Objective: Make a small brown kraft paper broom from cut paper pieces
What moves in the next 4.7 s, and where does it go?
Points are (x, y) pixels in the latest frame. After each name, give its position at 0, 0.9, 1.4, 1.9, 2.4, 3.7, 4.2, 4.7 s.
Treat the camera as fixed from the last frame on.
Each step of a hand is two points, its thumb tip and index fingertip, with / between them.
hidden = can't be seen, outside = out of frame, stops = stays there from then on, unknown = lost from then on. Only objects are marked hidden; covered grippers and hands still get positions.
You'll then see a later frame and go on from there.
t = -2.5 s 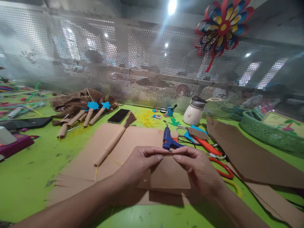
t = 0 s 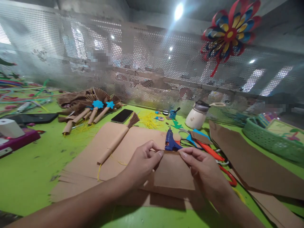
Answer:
small brown kraft paper piece: (173, 170) (175, 175) (173, 180) (169, 175) (171, 175) (173, 178) (172, 176) (172, 179)
left hand: (167, 152)/(160, 157) (158, 144)/(168, 153) (172, 160)/(166, 170) (171, 159)/(169, 166) (172, 162)/(170, 168) (175, 161)/(171, 168) (174, 163)/(169, 171) (174, 163)/(168, 172)
right hand: (182, 153)/(180, 154) (179, 161)/(177, 157) (176, 164)/(173, 163) (175, 166)/(171, 163) (175, 160)/(174, 166) (175, 159)/(178, 165) stops

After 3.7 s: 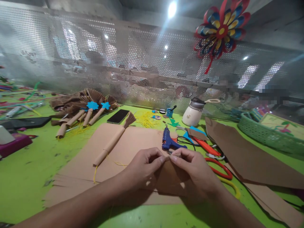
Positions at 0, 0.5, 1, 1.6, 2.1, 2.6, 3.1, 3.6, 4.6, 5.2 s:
small brown kraft paper piece: (169, 175) (168, 174) (168, 177) (169, 176) (166, 172) (167, 170) (164, 166) (167, 161) (171, 157) (164, 152)
left hand: (170, 159)/(167, 166) (169, 160)/(165, 169) (169, 160)/(164, 170) (171, 164)/(168, 166) (169, 158)/(172, 167) (168, 154)/(165, 167) (165, 149)/(163, 161) (163, 151)/(158, 157) (152, 156)/(159, 161) (153, 163)/(174, 155)
right hand: (170, 157)/(173, 163) (170, 158)/(172, 162) (171, 157)/(173, 162) (173, 153)/(177, 161) (170, 158)/(171, 162) (174, 150)/(174, 162) (171, 157)/(170, 161) (177, 148)/(171, 155) (190, 163)/(179, 163) (183, 162)/(173, 160)

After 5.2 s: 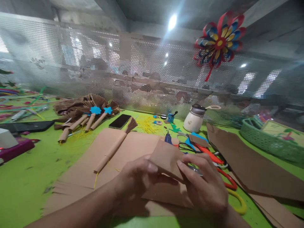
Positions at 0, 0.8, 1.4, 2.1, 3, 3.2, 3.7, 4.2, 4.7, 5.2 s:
small brown kraft paper piece: (168, 159) (170, 173) (173, 179) (171, 184) (169, 179) stops
left hand: (157, 171)/(178, 163) (170, 163)/(176, 160) (168, 168)/(172, 162) (171, 168)/(171, 166) (171, 168)/(171, 168) (171, 169)/(169, 171) (170, 168)/(169, 172) (171, 169)/(170, 174) (170, 170)/(169, 174) (170, 169)/(169, 172)
right hand: (187, 170)/(177, 168) (175, 164)/(174, 166) (179, 166)/(178, 161) (178, 169)/(176, 169) (174, 165)/(174, 167) (172, 166)/(172, 167) (174, 163)/(175, 168) (171, 168)/(173, 173) (175, 163)/(177, 171) (171, 166)/(174, 172)

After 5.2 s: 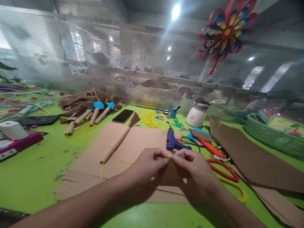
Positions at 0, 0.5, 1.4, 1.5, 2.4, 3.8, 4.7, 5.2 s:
small brown kraft paper piece: (172, 170) (175, 168) (178, 172) (177, 172) (177, 175) (175, 177) (167, 177) (168, 181)
left hand: (172, 160)/(171, 162) (174, 158)/(171, 170) (174, 163)/(169, 173) (175, 163)/(173, 173) (172, 167)/(164, 172) (169, 150)/(170, 160) (164, 163)/(164, 166) (165, 168)/(166, 170)
right hand: (174, 157)/(176, 163) (178, 153)/(180, 159) (178, 156)/(181, 161) (178, 157)/(181, 162) (179, 154)/(182, 162) (175, 166)/(174, 173) (172, 167)/(170, 170) (172, 170)/(169, 174)

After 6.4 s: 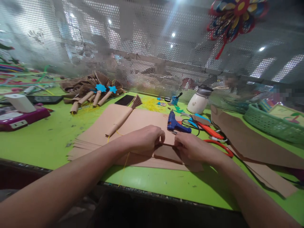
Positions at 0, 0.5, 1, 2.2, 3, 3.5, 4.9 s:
small brown kraft paper piece: (168, 153) (167, 152) (167, 152) (167, 146) (170, 145) (171, 149) (174, 144)
left hand: (155, 147)/(160, 147) (163, 143)/(160, 146) (155, 149)/(158, 148) (172, 137)/(163, 144) (170, 137)/(167, 144) (171, 139)/(168, 146) (168, 137)/(160, 145)
right hand: (179, 147)/(178, 150) (174, 147)/(174, 148) (181, 148)/(177, 149) (176, 135)/(172, 137) (173, 133)/(175, 139) (173, 136)/(176, 141) (177, 134)/(178, 140)

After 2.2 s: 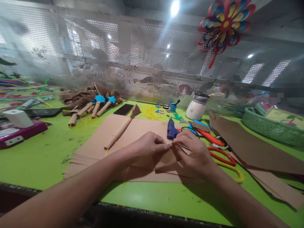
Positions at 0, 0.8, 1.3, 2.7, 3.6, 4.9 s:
small brown kraft paper piece: (169, 157) (172, 156) (173, 160) (176, 155) (173, 158) (172, 151)
left hand: (173, 148)/(165, 155) (171, 148)/(169, 155) (172, 150)/(170, 157) (169, 147)/(162, 157) (174, 149)/(168, 156) (165, 145)/(162, 147)
right hand: (178, 145)/(174, 147) (175, 143)/(177, 149) (175, 147)/(177, 151) (178, 144)/(180, 150) (175, 147)/(178, 152) (177, 145)/(177, 144)

